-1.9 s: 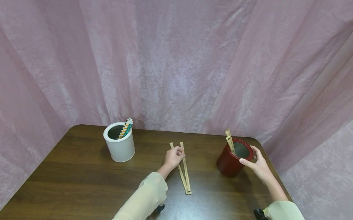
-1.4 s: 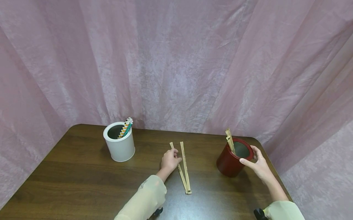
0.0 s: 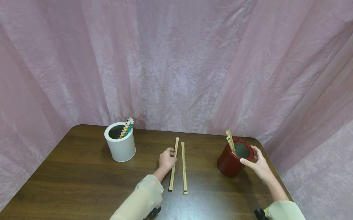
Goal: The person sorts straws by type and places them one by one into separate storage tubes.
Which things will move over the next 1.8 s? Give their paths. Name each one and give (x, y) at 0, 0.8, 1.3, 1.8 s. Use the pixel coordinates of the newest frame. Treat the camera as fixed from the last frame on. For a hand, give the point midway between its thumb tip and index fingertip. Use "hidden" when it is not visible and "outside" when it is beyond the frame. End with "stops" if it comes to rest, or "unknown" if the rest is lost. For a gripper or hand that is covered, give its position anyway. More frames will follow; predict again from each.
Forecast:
straw in brown paper wrapper: (174, 164) (187, 148) (201, 138) (215, 123)
left hand: (173, 153) (185, 140) (197, 130) (211, 118)

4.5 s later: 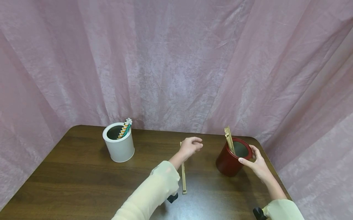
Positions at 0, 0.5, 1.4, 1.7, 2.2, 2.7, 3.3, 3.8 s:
straw in brown paper wrapper: (183, 169) (183, 169) (184, 168) (183, 168) (182, 166) (185, 158) (195, 144) (207, 130)
left hand: (201, 143) (188, 148) (185, 159) (183, 160) (182, 157) (185, 148) (192, 137) (203, 124)

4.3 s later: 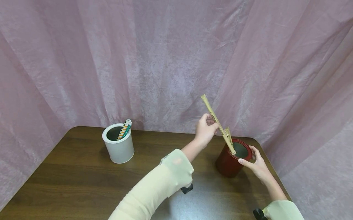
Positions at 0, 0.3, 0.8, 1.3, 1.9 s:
straw in brown paper wrapper: (219, 125) (222, 129) (224, 139) (229, 142) hidden
left hand: (214, 122) (218, 127) (219, 136) (221, 145) (208, 145)

